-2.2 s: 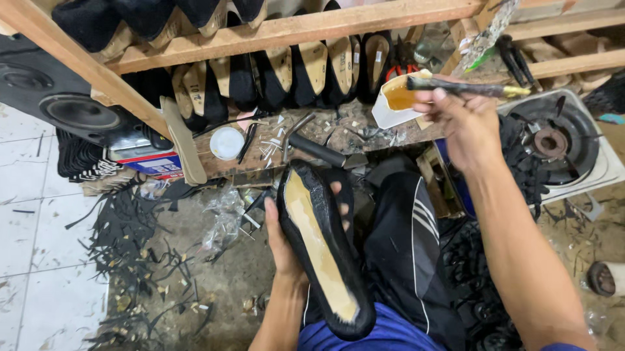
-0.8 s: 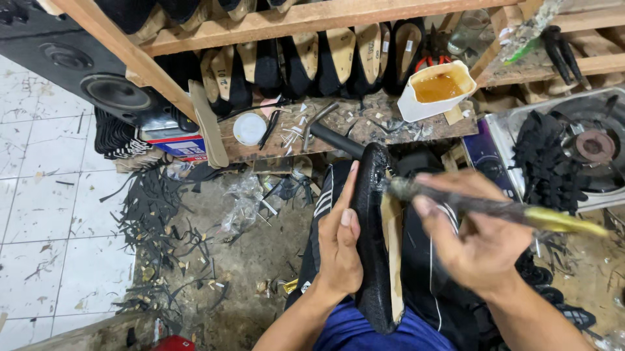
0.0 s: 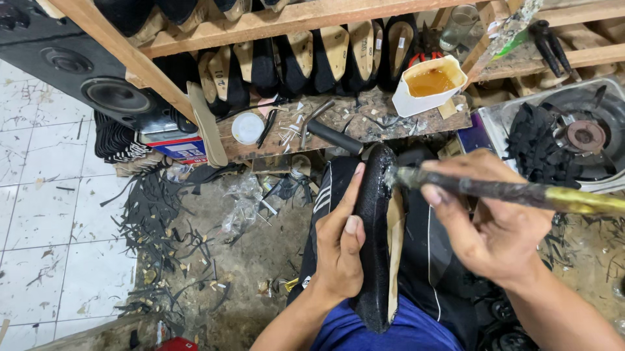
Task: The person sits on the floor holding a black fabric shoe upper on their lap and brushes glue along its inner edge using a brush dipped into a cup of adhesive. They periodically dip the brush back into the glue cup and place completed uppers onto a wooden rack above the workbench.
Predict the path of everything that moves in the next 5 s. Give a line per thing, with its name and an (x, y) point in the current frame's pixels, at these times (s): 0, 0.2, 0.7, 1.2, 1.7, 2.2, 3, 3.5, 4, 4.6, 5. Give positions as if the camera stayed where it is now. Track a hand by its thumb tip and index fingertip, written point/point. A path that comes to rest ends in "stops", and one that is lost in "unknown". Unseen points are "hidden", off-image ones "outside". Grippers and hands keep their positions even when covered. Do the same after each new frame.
black shoe upper on a wooden last: (377, 239) (378, 241) (380, 245) (382, 248) (381, 252) (380, 255) (360, 241) (339, 230) (360, 204) (372, 214) (373, 220)
glue brush with a yellow-tipped handle: (503, 191) (485, 220) (492, 227) (480, 267) (450, 286) (444, 288) (511, 127) (449, 69) (473, 75) (464, 194) (488, 181)
left hand: (356, 216)/(357, 166) (355, 216)/(358, 165) (348, 212)/(362, 165) (349, 210)/(369, 163) (349, 199)/(377, 159) (353, 196)/(380, 162) (322, 174)/(377, 181) (303, 214)/(342, 209) (329, 199)/(347, 177) (352, 219)/(352, 176) (355, 230)/(353, 179)
right hand: (428, 182)/(435, 163) (419, 200)/(421, 179) (434, 204)/(430, 187) (423, 218)/(419, 201) (418, 251)/(408, 229) (412, 258)/(405, 241) (451, 147)/(445, 141) (437, 87)/(449, 85) (447, 108)/(448, 104) (408, 193)/(408, 172) (420, 186)/(421, 165)

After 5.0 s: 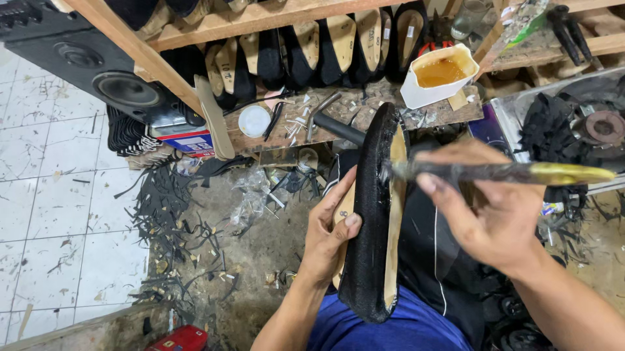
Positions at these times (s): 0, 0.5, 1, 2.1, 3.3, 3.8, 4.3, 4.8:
black shoe upper on a wooden last: (377, 213) (377, 214) (374, 207) (368, 196) (377, 195) (373, 193) (382, 208) (362, 179)
glue brush with a yellow-tipped handle: (493, 173) (485, 175) (467, 234) (465, 301) (479, 201) (463, 251) (470, 132) (492, 136)
left hand: (358, 222)/(358, 171) (356, 218)/(360, 171) (353, 208)/(353, 166) (346, 195)/(346, 160) (355, 192)/(356, 156) (350, 191)/(355, 159) (329, 195)/(376, 170) (341, 210)/(313, 165)
right hand: (424, 178)/(425, 156) (422, 179)/(420, 160) (415, 223)/(408, 202) (403, 268)/(404, 251) (419, 227)/(415, 207) (409, 256)/(399, 241) (480, 131)/(450, 122) (488, 126)/(456, 111)

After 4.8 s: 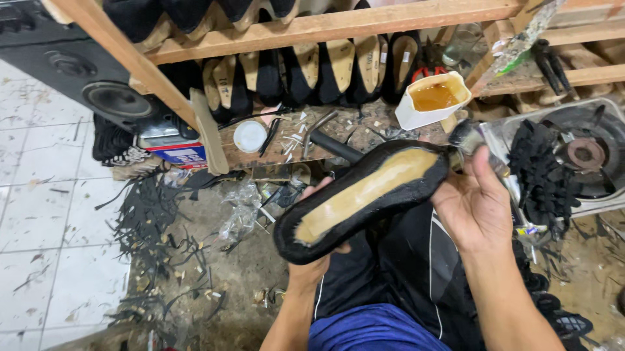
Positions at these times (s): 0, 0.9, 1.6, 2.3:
black shoe upper on a wooden last: (361, 199) (343, 193) (384, 196) (385, 206)
glue brush with a yellow-tipped handle: (488, 161) (462, 85) (494, 236) (500, 211)
left hand: (340, 230)/(312, 183) (345, 218)/(318, 186) (383, 227)/(372, 199) (381, 237)/(374, 213)
right hand: (485, 151)/(453, 135) (455, 101)/(466, 98) (424, 224)/(431, 203) (439, 224)/(433, 207)

